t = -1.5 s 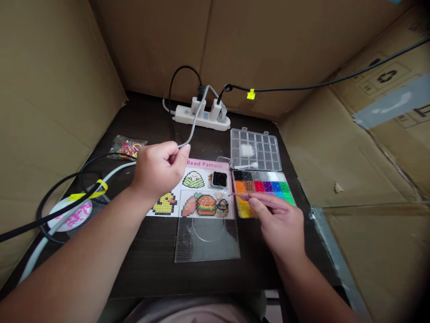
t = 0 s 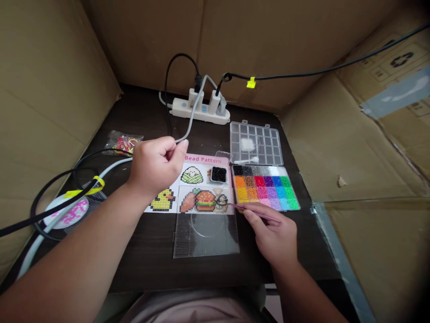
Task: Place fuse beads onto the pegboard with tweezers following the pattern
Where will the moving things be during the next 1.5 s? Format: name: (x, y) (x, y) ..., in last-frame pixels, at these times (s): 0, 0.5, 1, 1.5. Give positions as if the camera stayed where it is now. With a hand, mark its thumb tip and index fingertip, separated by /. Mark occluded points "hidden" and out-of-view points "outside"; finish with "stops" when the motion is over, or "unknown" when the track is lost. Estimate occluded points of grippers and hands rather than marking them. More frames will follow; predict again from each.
pink tweezers: (255, 212) (282, 176) (271, 173) (254, 175)
right hand: (246, 211)/(242, 206) (268, 173)/(268, 166) (262, 168)/(261, 164) (244, 172)/(243, 169)

